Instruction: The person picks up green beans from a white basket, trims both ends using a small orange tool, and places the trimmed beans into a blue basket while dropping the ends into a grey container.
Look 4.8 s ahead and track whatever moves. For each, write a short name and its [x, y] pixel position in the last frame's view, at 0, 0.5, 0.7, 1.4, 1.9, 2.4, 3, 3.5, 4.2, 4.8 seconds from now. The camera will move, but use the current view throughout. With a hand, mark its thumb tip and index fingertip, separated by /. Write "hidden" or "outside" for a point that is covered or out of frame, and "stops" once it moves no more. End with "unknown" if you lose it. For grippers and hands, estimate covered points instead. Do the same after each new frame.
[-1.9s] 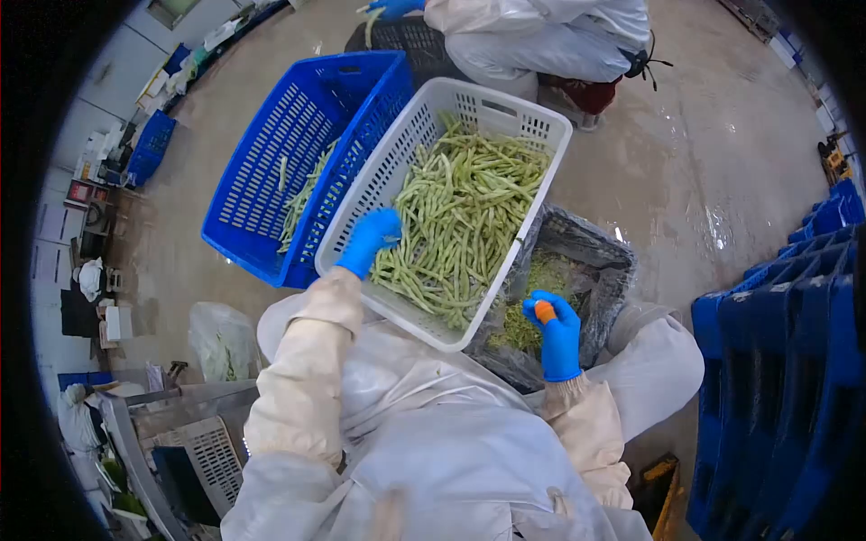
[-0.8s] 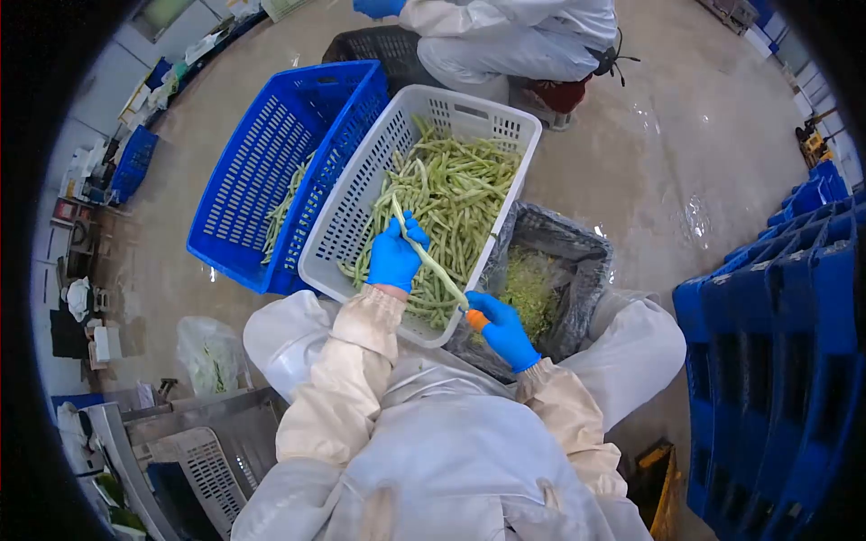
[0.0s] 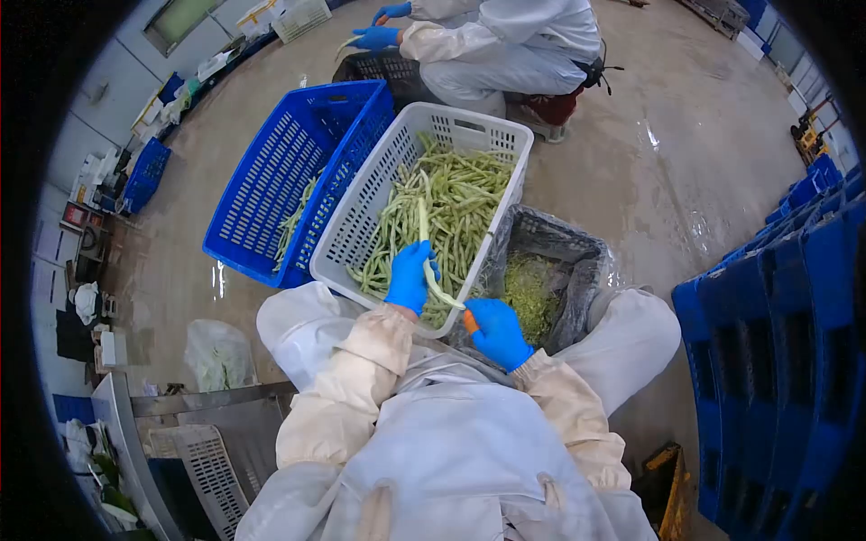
small orange trimming tool: [470, 322] [551, 278] [598, 273] [514, 305] [504, 303] [529, 285] [536, 308] [499, 307] [494, 288] [479, 321]
pale green bean: [428, 260] [455, 285] [431, 283] [440, 276] [435, 269] [485, 280] hidden hidden hidden hidden
pale green bean: hidden hidden hidden hidden hidden hidden hidden hidden [422, 237] [437, 248]
green bean: hidden hidden hidden hidden hidden hidden hidden hidden [419, 255] [424, 220]
left hand: [423, 241]/[429, 245] [458, 285]/[461, 292] [431, 283]/[435, 291] [437, 285]/[436, 275] [428, 280]/[436, 267] [476, 293]/[471, 287] [306, 184]/[304, 178] [407, 299]/[405, 300] [400, 209]/[408, 208] [432, 213]/[433, 212]
right hand: [469, 320]/[467, 307] [548, 277]/[545, 272] [582, 274]/[581, 269] [505, 303]/[492, 298] [498, 301]/[492, 305] [520, 280]/[509, 281] [534, 305]/[543, 309] [498, 305]/[506, 301] [492, 280]/[496, 261] [480, 315]/[478, 302]

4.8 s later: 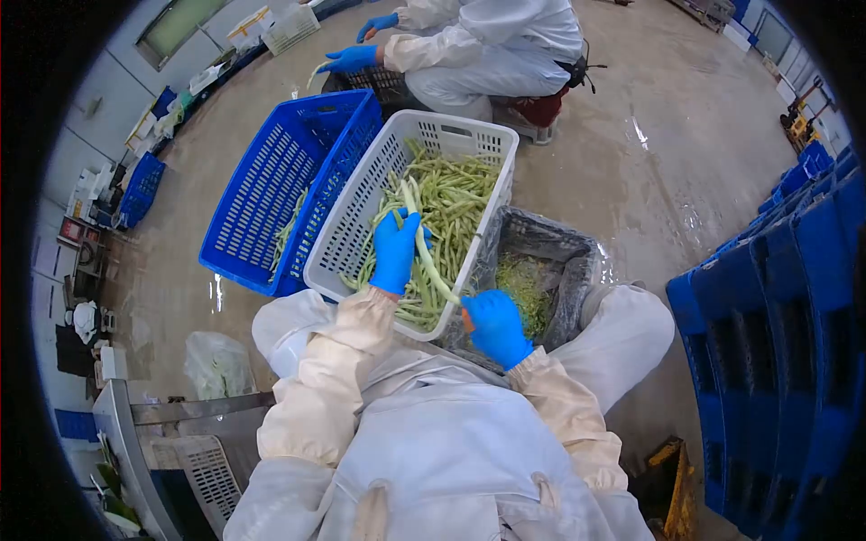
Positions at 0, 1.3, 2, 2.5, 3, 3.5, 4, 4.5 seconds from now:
small orange trimming tool: [468, 321] [494, 299] [521, 283] [483, 299] [479, 307] [475, 309] [566, 270] [488, 301]
pale green bean: [424, 250] [434, 289] [256, 149] hidden hidden hidden hidden hidden
green bean: [410, 223] [405, 318] [250, 215] [356, 238] [416, 263] [433, 261] [445, 285] [451, 293]
left hand: [418, 216]/[419, 215] [444, 297]/[448, 293] [234, 163]/[240, 163] [304, 180]/[326, 173] [365, 206]/[389, 202] [421, 234]/[428, 235] [444, 288]/[453, 290] [453, 299]/[463, 292]
right hand: [468, 314]/[466, 302] [489, 295]/[488, 285] [517, 278]/[512, 279] [481, 295]/[487, 274] [471, 300]/[457, 301] [470, 303]/[469, 294] [564, 272]/[565, 266] [489, 297]/[483, 287]

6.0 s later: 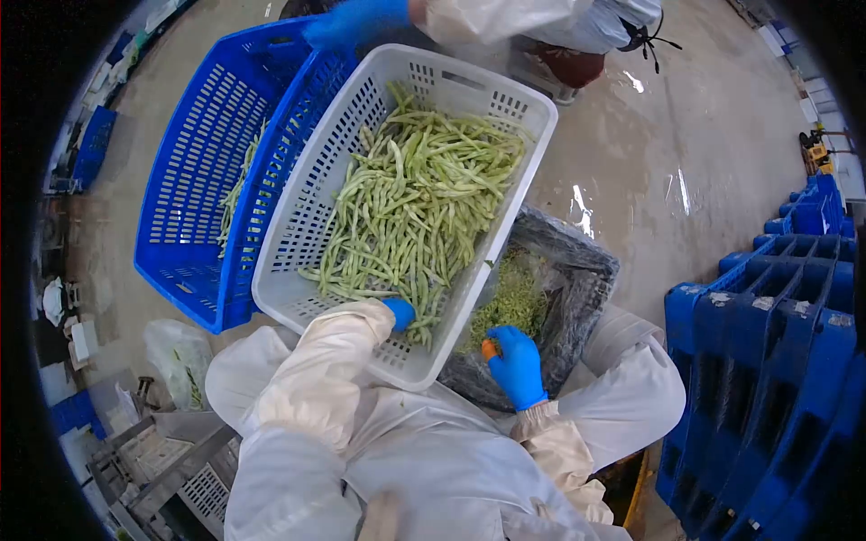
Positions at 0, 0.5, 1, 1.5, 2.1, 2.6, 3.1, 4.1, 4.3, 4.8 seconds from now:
small orange trimming tool: [490, 349] [505, 366] [534, 387] [511, 388] [495, 380] [586, 347] [523, 333] [500, 389] [504, 395] [480, 419]
pale green bean: hidden [449, 345] [484, 362] [438, 316] [463, 317] [273, 227] hidden hidden hidden hidden
pale green bean: hidden hidden hidden hidden hidden hidden hidden [435, 319] [437, 331] [457, 352]
left hand: [402, 320]/[405, 317] [430, 349]/[442, 333] [474, 362]/[480, 352] [402, 276]/[437, 258] [462, 301]/[474, 280] [289, 265]/[287, 258] [409, 315]/[412, 314] [402, 292]/[416, 280] [403, 304]/[417, 285] [456, 318]/[464, 311]
right hand: [488, 346]/[495, 334] [504, 360]/[500, 340] [526, 384]/[512, 376] [512, 383]/[503, 365] [488, 378]/[488, 371] [580, 341]/[575, 339] [523, 331]/[531, 317] [492, 385]/[484, 370] [498, 391]/[486, 381] [481, 410]/[481, 402]

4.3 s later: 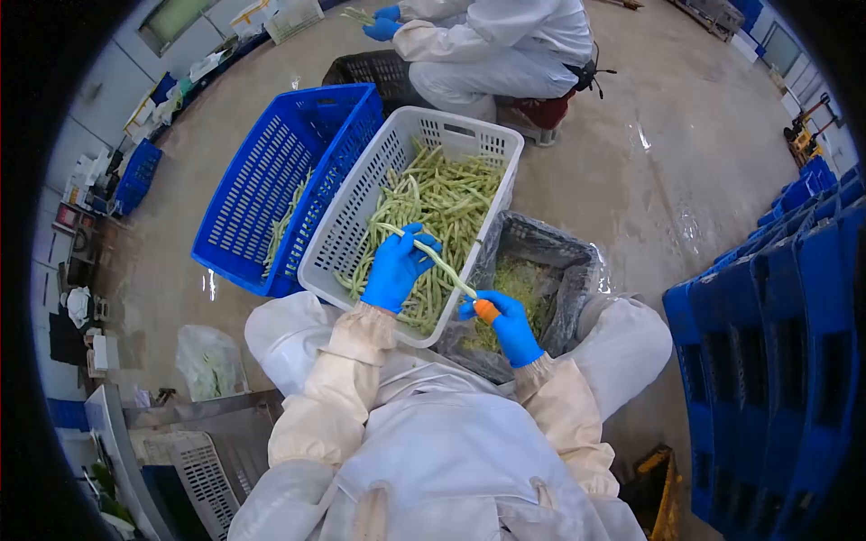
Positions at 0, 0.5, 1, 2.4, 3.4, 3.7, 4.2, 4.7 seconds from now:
small orange trimming tool: [486, 311] [467, 330] [508, 301] [500, 296] [464, 313] [472, 317] [550, 286] [488, 306]
pale green bean: [432, 253] [446, 273] [451, 295] hidden hidden hidden hidden hidden
curled pale green bean: hidden hidden hidden hidden [427, 251] [431, 264] [444, 271] [454, 268]
left hand: [409, 232]/[419, 228] [446, 251]/[453, 251] [450, 296]/[462, 293] [420, 304]/[422, 303] [442, 279]/[449, 276] [453, 282]/[457, 282] [446, 296]/[442, 298] [453, 299]/[461, 297]
right hand: [480, 304]/[471, 300] [466, 320]/[466, 311] [514, 290]/[516, 276] [500, 294]/[503, 284] [462, 306]/[464, 289] [471, 311]/[471, 301] [535, 284]/[540, 281] [482, 301]/[474, 294]

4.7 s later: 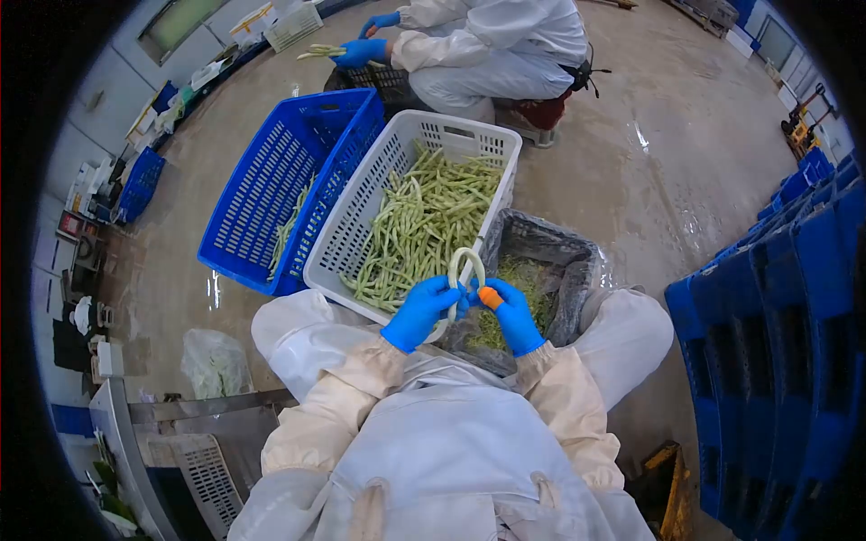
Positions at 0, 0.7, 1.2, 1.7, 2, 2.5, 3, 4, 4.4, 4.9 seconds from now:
small orange trimming tool: [490, 298] [474, 312] [478, 310] [485, 303] [490, 300] [518, 287] [518, 291] [470, 296] [473, 314] [485, 307]
curled pale green bean: [456, 261] [459, 291] [455, 291] [446, 276] [445, 280] [405, 265] hidden hidden hidden hidden
green bean: hidden hidden hidden hidden hidden hidden hidden [418, 239] [431, 252] [450, 270]
left hand: [456, 291]/[464, 289] [446, 270]/[455, 273] [451, 289]/[457, 283] [436, 275]/[447, 267] [446, 283]/[451, 276] [393, 244]/[404, 247] [380, 247]/[381, 237] [418, 228]/[424, 232] [435, 241]/[438, 247] [452, 260]/[461, 262]
right hand: [484, 293]/[476, 287] [470, 306]/[467, 298] [476, 306]/[476, 299] [481, 297]/[477, 288] [486, 293]/[482, 289] [511, 284]/[504, 283] [515, 290]/[520, 286] [467, 290]/[469, 273] [468, 308]/[465, 296] [488, 300]/[488, 292]

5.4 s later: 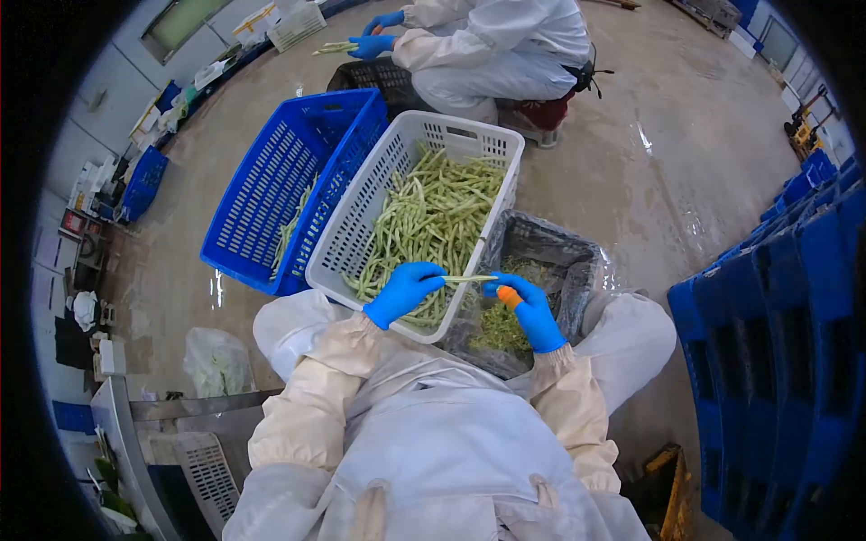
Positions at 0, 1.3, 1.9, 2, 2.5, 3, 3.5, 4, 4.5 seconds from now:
small orange trimming tool: [509, 295] [552, 290] [510, 288] [504, 289] [460, 308] [473, 313] [465, 325] [473, 317] [513, 292]
green bean: [448, 279] [251, 189] hidden hidden hidden hidden hidden hidden hidden
green bean: hidden hidden hidden hidden [419, 248] [450, 250] [464, 259] [464, 254] [462, 283]
left hand: [440, 281]/[442, 279] [246, 176]/[235, 175] [454, 323]/[449, 323] [457, 325]/[452, 325] [431, 267]/[432, 271] [459, 272]/[456, 273] [464, 275]/[464, 279] [463, 267]/[461, 266] [443, 294]/[440, 289]
right hand: [508, 288]/[503, 277] [547, 288]/[546, 285] [509, 284]/[508, 279] [502, 286]/[500, 281] [459, 300]/[460, 288] [472, 309]/[473, 300] [461, 323]/[458, 310] [471, 311]/[471, 302] [518, 281]/[522, 262]

